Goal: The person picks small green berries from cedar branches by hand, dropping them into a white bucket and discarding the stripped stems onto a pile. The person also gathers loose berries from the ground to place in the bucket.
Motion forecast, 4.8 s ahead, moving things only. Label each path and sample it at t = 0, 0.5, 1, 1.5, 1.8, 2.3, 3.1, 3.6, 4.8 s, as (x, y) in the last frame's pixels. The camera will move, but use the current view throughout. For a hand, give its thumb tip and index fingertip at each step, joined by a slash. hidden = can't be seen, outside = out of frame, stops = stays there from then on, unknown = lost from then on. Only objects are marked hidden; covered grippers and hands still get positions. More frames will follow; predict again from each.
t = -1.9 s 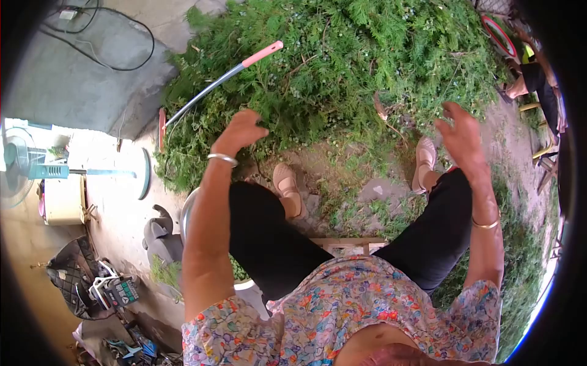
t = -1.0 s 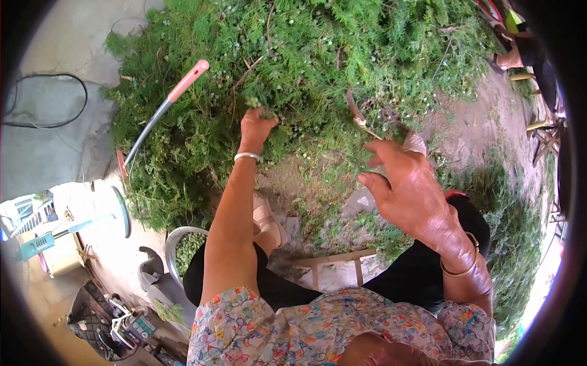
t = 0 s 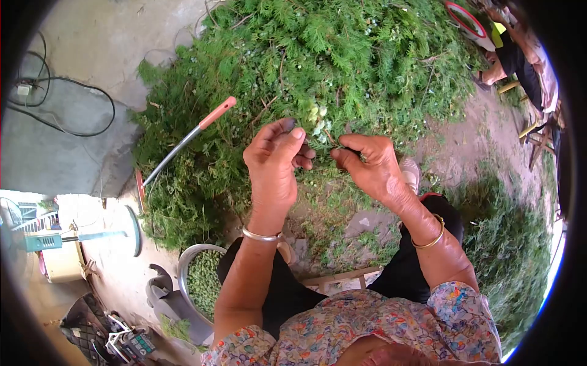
small cedar sprig: (320, 125) (316, 131) (320, 139) (323, 149) (319, 150) (331, 136) (330, 136) (321, 148) (326, 162)
handful of green berries: hidden hidden hidden hidden (279, 140) (300, 156) (269, 139) (302, 163) (294, 160)
left hand: (301, 132)/(299, 121) (330, 143)/(302, 122) (327, 139)/(305, 127) (311, 139)/(306, 135) (287, 130)/(289, 130) (298, 136)/(303, 137) (255, 126)/(266, 121) (306, 135)/(307, 140) (286, 128)/(293, 139)
right hand: (339, 153)/(350, 156) (339, 154)/(345, 155) (345, 162)/(342, 156) (341, 165)/(339, 160) (341, 164)/(340, 160) (352, 153)/(357, 157) (344, 156)/(347, 159) (335, 165)/(351, 172) (342, 155)/(348, 172)

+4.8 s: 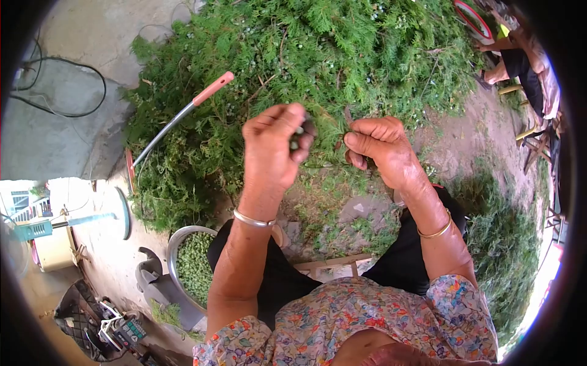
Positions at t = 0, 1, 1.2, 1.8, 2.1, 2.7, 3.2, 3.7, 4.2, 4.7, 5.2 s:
small cedar sprig: (332, 142) (344, 123) (344, 125) (344, 127) (363, 123) hidden hidden hidden hidden hidden hidden
large leafy cedar branch: hidden hidden hidden hidden hidden hidden hidden hidden hidden (269, 96) (307, 70)
handful of green berries: (297, 137) (316, 149) (315, 149) (268, 124) (266, 128) (168, 267) hidden hidden hidden hidden hidden
left hand: (291, 102)/(297, 115) (323, 116)/(326, 127) (325, 119)/(327, 128) (269, 107)/(273, 108) (257, 109)/(263, 109) (152, 259)/(163, 256) (176, 288)/(180, 286) (216, 182)/(209, 166) (239, 127)/(225, 116) (269, 120)/(268, 116) (338, 111)/(325, 86)
right hand: (350, 135)/(355, 153) (364, 114)/(353, 123) (361, 116)/(355, 129) (368, 114)/(360, 124) (390, 111)/(383, 116) (499, 192)/(498, 192) (486, 194)/(486, 190) (356, 217)/(341, 195) (354, 195)/(345, 180) (356, 179)/(351, 167) (342, 152)/(358, 124)

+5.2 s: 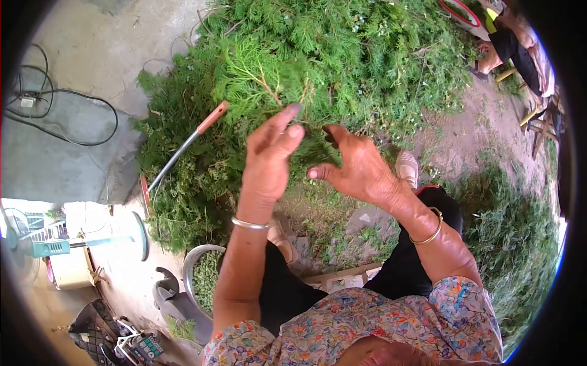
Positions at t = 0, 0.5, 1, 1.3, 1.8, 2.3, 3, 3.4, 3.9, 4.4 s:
large leafy cedar branch: (275, 96) (324, 116) (314, 114) (306, 108) (329, 99) (319, 117) (317, 123) (325, 120) (309, 135) (306, 144)
left hand: (301, 129)/(297, 107) (278, 114)/(290, 96) (225, 108)/(219, 100) (317, 132)/(313, 121) (333, 142)/(329, 136) (287, 117)/(287, 119) (327, 128)/(330, 142) (254, 105)/(262, 102) (294, 116)/(289, 111) (255, 105)/(262, 113)
right hand: (318, 164)/(333, 136) (348, 135)/(355, 138) (364, 125)/(372, 119) (347, 129)/(364, 121) (350, 117)/(366, 117) (344, 124)/(357, 127) (342, 125)/(357, 128) (350, 119)/(363, 123) (337, 137)/(357, 133) (337, 141)/(358, 136)

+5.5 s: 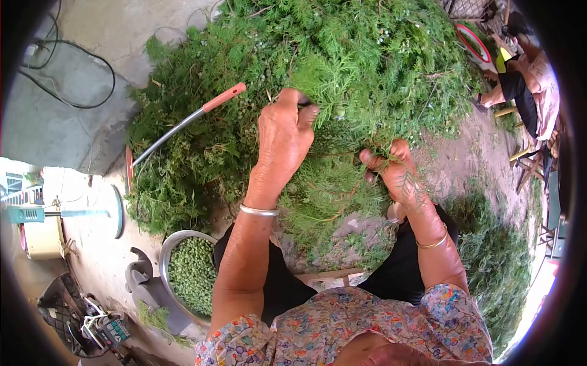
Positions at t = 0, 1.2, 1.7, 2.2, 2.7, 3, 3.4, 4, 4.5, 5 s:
large leafy cedar branch: (335, 146) (340, 138) (336, 138) (337, 141) (340, 137) (337, 136) (390, 123) (411, 113) (414, 184) (423, 279)
round white basin of green berries: (196, 274) (196, 274) (196, 274) (196, 274) (196, 274) (196, 274) (196, 274) (196, 274) (196, 274) (208, 287)
handful of green berries: hidden hidden (302, 118) hidden hidden hidden (260, 113) (245, 132) (183, 271) hidden
left hand: (311, 109)/(305, 102) (331, 116)/(324, 116) (319, 117)/(315, 114) (331, 119)/(324, 118) (310, 119)/(305, 108) (256, 101)/(249, 94) (241, 87)/(265, 86) (224, 96)/(246, 108) (168, 262)/(175, 259) (177, 294)/(166, 289)
right hand: (367, 155)/(384, 148) (359, 156)/(357, 150) (364, 156)/(367, 161) (361, 156)/(359, 155) (368, 151)/(370, 151) (383, 148)/(383, 134) (401, 119)/(396, 117) (417, 127)/(406, 143) (420, 212)/(409, 238) (425, 277)/(407, 302)

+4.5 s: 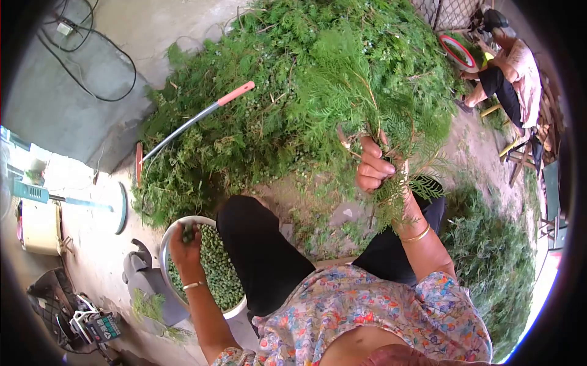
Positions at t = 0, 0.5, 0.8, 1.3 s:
large leafy cedar branch: (371, 110) (397, 177) (395, 186) (420, 194)
round white basin of green berries: (205, 267) (208, 270) (207, 270) (217, 295)
left hand: (175, 223)/(182, 222) (176, 271)/(166, 266) (180, 274)/(177, 271) (218, 260)/(216, 252)
right hand: (383, 134)/(378, 152) (399, 180)/(390, 203) (400, 190)/(390, 213) (402, 223)/(396, 229)

